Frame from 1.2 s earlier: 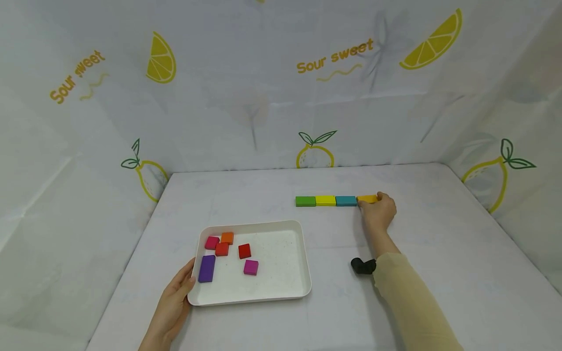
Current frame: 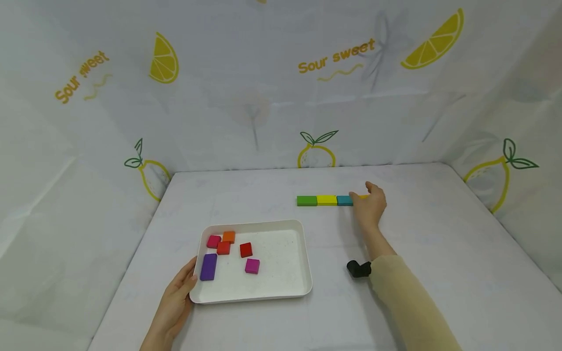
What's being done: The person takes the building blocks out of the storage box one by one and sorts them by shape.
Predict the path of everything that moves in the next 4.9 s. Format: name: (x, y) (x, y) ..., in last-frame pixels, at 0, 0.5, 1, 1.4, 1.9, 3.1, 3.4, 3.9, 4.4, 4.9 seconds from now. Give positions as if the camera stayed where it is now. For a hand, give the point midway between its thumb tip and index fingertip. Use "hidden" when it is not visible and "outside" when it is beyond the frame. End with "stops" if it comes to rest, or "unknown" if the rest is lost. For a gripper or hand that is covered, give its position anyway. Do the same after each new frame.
purple rectangular block: (208, 267) (208, 267) (208, 267) (208, 267) (208, 267) (208, 269) (208, 275) (208, 278) (210, 274) (229, 244)
right hand: (366, 188) (301, 195) (238, 239) (213, 264) (210, 266) (211, 267) (211, 273) (213, 277) (214, 273) (234, 244)

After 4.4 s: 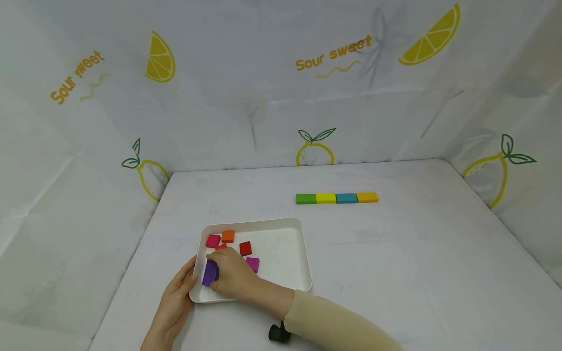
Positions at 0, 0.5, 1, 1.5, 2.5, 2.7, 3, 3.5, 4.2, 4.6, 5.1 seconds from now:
purple rectangular block: (210, 273) (228, 243) (271, 206) (331, 193) (390, 194) stops
right hand: (214, 272) (233, 243) (277, 206) (339, 191) (402, 193) (403, 195) (403, 196) (408, 196) (403, 194) (403, 193) (378, 179)

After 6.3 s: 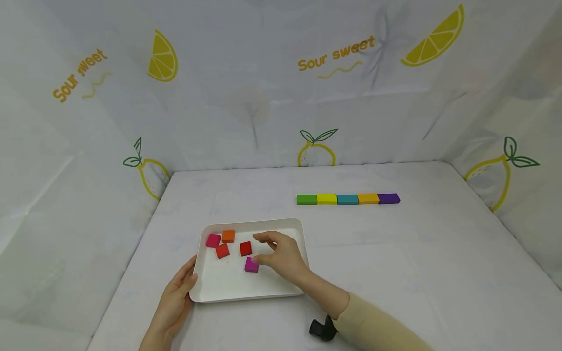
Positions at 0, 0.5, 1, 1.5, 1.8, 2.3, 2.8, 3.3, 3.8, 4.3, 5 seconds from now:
magenta square block: (252, 265) (252, 265) (252, 265) (252, 265) (252, 265) (255, 252) (283, 223) (306, 207) (306, 211) (303, 214) (302, 215)
right hand: (258, 249) (251, 261) (253, 266) (254, 266) (255, 266) (258, 252) (288, 222) (311, 207) (311, 211) (308, 213) (307, 214)

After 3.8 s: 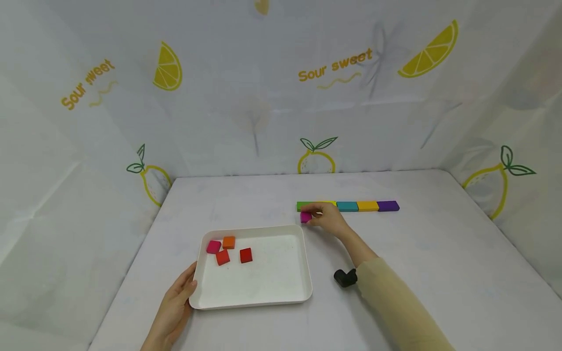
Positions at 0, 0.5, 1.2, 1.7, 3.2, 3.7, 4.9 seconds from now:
right hand: (311, 217) (308, 219) (307, 220) (306, 221) (252, 252) stops

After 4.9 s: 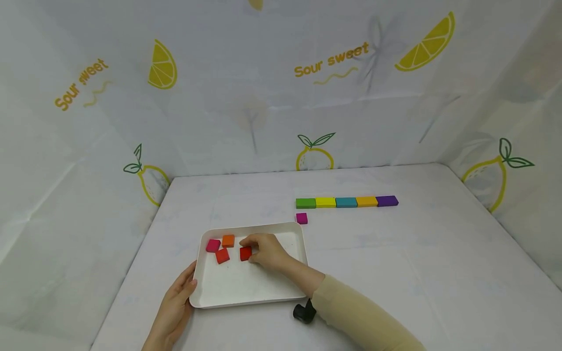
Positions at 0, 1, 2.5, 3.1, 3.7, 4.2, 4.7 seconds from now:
dark red square block: (245, 253) (266, 229) (315, 217) stops
right hand: (250, 253) (272, 228) (321, 215) (319, 216) unknown

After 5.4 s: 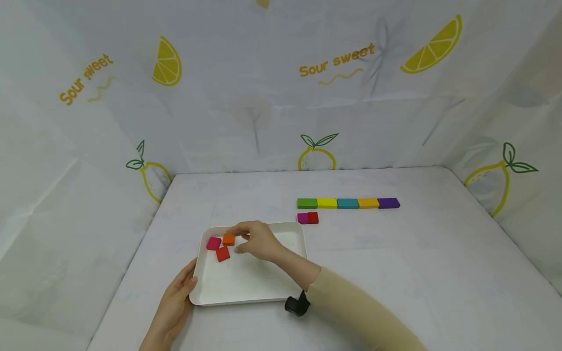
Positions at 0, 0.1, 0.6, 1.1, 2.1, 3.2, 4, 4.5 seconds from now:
orange-red square block: (223, 253) (223, 253) (222, 254) (222, 257) (225, 252) (318, 208) (325, 217) (324, 217)
right hand: (236, 243) (233, 248) (230, 249) (229, 255) (229, 251) (327, 205) (335, 214) (332, 215)

